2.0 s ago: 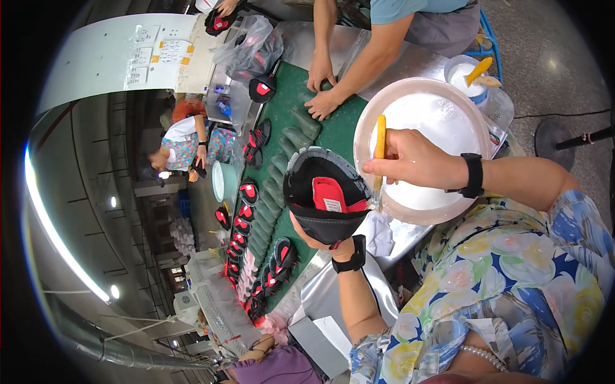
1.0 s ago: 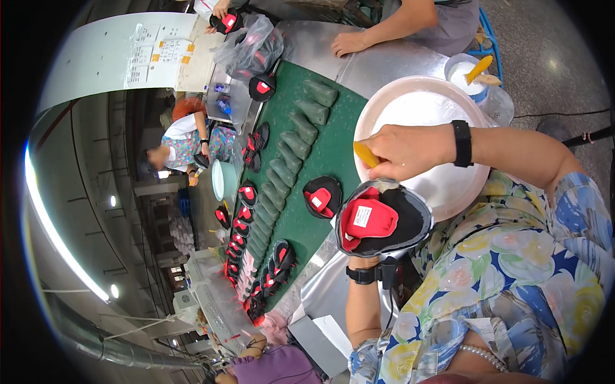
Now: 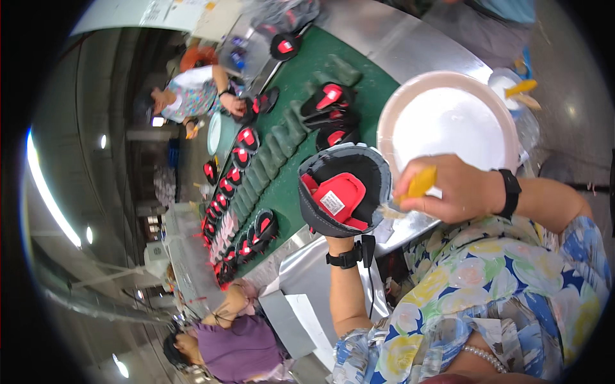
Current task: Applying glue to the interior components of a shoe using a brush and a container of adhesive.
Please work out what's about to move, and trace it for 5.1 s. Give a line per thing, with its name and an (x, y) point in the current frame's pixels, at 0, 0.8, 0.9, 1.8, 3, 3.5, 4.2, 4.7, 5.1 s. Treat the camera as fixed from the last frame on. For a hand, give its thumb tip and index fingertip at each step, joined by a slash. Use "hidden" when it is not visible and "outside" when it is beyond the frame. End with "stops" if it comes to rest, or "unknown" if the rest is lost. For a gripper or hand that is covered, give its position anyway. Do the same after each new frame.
yellow-handled glue brush: (411, 190) (447, 154) (435, 163) (470, 134) (442, 87) (456, 117) (421, 148) (434, 148) (440, 202)
black and red shoe upper: (343, 190) (258, 222) stops
black and red shoe upper: (336, 136) (336, 136) (256, 208) (304, 295) hidden hidden hidden hidden (513, 211)
left hand: (332, 191)/(322, 174) (291, 190)/(289, 193) (304, 186)/(308, 192) (335, 211)/(317, 190) (346, 184)/(304, 181) (330, 181)/(335, 161) (368, 195)/(398, 186) (353, 207)/(362, 183) (345, 191)/(335, 172)
right hand: (410, 196)/(409, 184) (447, 160)/(446, 153) (436, 170)/(437, 163) (463, 144)/(464, 131) (436, 93)/(448, 85) (450, 133)/(448, 121) (424, 170)/(427, 154) (435, 175)/(435, 155) (441, 208)/(438, 196)

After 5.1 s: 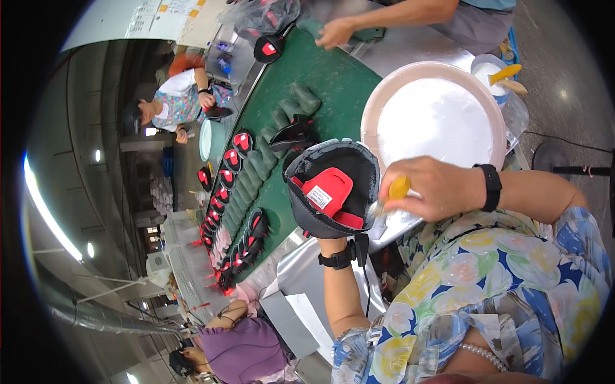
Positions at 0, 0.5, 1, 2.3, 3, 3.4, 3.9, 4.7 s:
yellow-handled glue brush: (392, 194) (413, 143) (422, 136) (423, 98) (407, 116) (409, 125) (384, 192) (409, 147)
black and red shoe upper: (332, 189) (265, 225) (259, 215) stops
black and red shoe upper: (303, 164) (303, 164) (303, 164) (320, 182) (338, 162) (338, 172) (374, 214) (354, 200)
left hand: (324, 193)/(314, 178) (275, 224)/(273, 221) (272, 212)/(276, 213) (298, 193)/(295, 174) (326, 184)/(304, 169) (316, 179)/(304, 162) (375, 207)/(385, 194) (325, 192)/(325, 167)
right hand: (393, 199)/(390, 190) (414, 143)/(410, 136) (423, 139)/(419, 133) (419, 121)/(425, 110) (397, 126)/(412, 119) (402, 140)/(404, 127) (383, 198)/(379, 186) (408, 170)/(407, 155)

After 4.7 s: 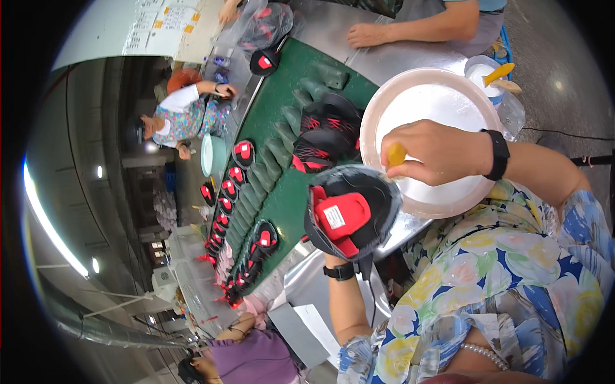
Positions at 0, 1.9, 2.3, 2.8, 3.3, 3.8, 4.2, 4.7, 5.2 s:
yellow-handled glue brush: (395, 159) (422, 150) (432, 114) (410, 97) (414, 129) (415, 144) (400, 149) (402, 135) (408, 158)
black and red shoe upper: (351, 211) (270, 222) stops
black and red shoe upper: (320, 151) (369, 210) (336, 208) (367, 174) (379, 189) (389, 203) (391, 195) (396, 198) (339, 183)
left hand: (322, 206)/(322, 182) (377, 221)/(371, 209) (325, 203)/(317, 181) (362, 178)/(341, 156) unknown
right hand: (395, 180)/(393, 167) (423, 167)/(424, 156) (437, 130)/(435, 120) (408, 113)/(418, 99) (403, 131)/(414, 136) (414, 167)/(411, 152) (401, 161)/(400, 147) (403, 153)/(404, 136) (411, 166)/(407, 156)

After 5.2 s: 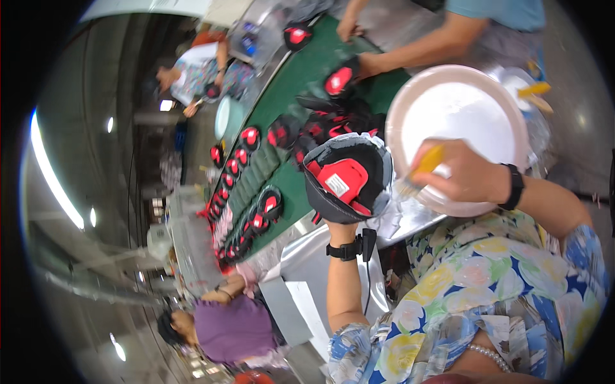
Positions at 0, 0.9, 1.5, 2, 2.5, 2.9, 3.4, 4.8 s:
yellow-handled glue brush: (420, 170) (443, 131) (458, 141) (473, 138) (467, 159) (462, 151) (451, 184) (461, 117)
black and red shoe upper: (346, 179) (269, 204) stops
pair of black and red shoe uppers: hidden (340, 137) (343, 149) (286, 186) (308, 334) stops
black and red shoe upper: hidden hidden hidden (352, 165) (340, 195) (320, 193) (389, 220) (373, 157)
left hand: (331, 177)/(325, 160) (284, 162)/(274, 165) (320, 144)/(315, 139) (283, 179)/(266, 176) (338, 183)/(310, 179) (305, 202)/(291, 196) (384, 243)/(388, 224) (352, 165)/(340, 149)
right hand: (420, 178)/(419, 168) (444, 134)/(442, 125) (459, 148)/(460, 139) (474, 142)/(474, 135) (467, 165)/(471, 157) (459, 164)/(465, 155) (457, 195)/(456, 182) (455, 133)/(456, 124)

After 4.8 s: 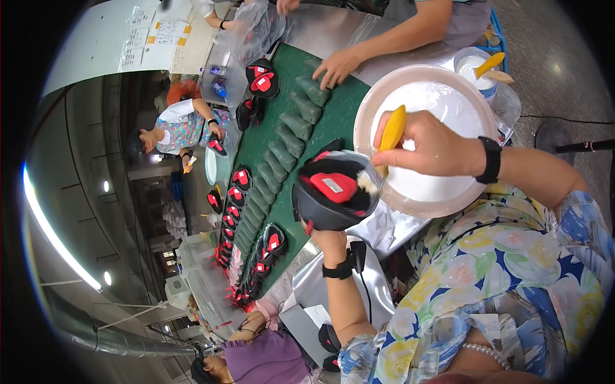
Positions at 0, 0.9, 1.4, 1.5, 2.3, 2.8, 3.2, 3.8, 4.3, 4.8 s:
yellow-handled glue brush: (384, 147) (387, 149) (383, 150) (381, 155) (406, 135) (407, 145) (425, 177) (416, 104) (389, 89) (404, 116)
black and red shoe upper: (335, 190) (378, 214) (369, 206) (375, 207) (275, 227) (275, 233) stops
black and red shoe upper: (302, 202) (302, 202) (302, 202) (302, 202) (302, 202) (295, 202) (317, 176) (326, 200) (352, 173) (353, 154)
left hand: (323, 199)/(312, 188) (347, 213)/(353, 193) (343, 204)/(337, 183) (343, 202)/(335, 182) (283, 231)/(275, 229) (299, 203)/(295, 205) (318, 200)/(316, 178) (297, 214)/(301, 198) (336, 193)/(317, 175) (338, 184)/(315, 168)
right hand: (379, 163)/(383, 152) (384, 166)/(386, 155) (387, 169)/(387, 154) (387, 169)/(385, 153) (407, 136)/(406, 130) (409, 146)/(409, 141) (427, 190)/(426, 181) (416, 116)/(417, 106) (387, 105)/(397, 92) (396, 124)/(400, 123)

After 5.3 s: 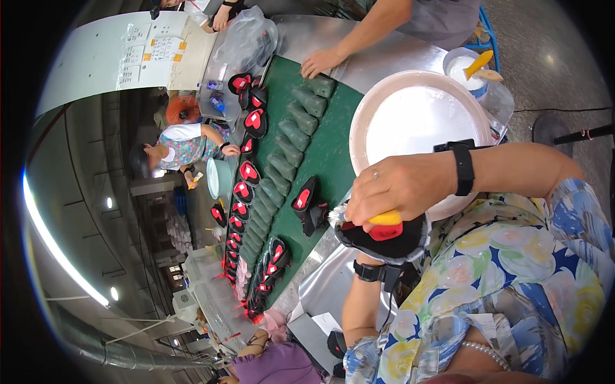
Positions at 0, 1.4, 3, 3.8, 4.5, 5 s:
yellow-handled glue brush: (370, 217) (374, 163) (415, 174) (386, 107) (402, 141) (385, 170)
black and red shoe upper: (382, 233) (356, 216) (274, 232) stops
black and red shoe upper: (314, 219) (314, 219) (343, 169) (349, 185) (357, 206) (386, 212)
left hand: (373, 210)/(390, 197) (319, 215)/(317, 196) (339, 186)/(331, 163) unknown
right hand: (372, 222)/(366, 214) (377, 173)/(377, 163) (418, 190)/(415, 179) (377, 124)/(393, 110) (398, 171)/(393, 152) (392, 178)/(384, 165)

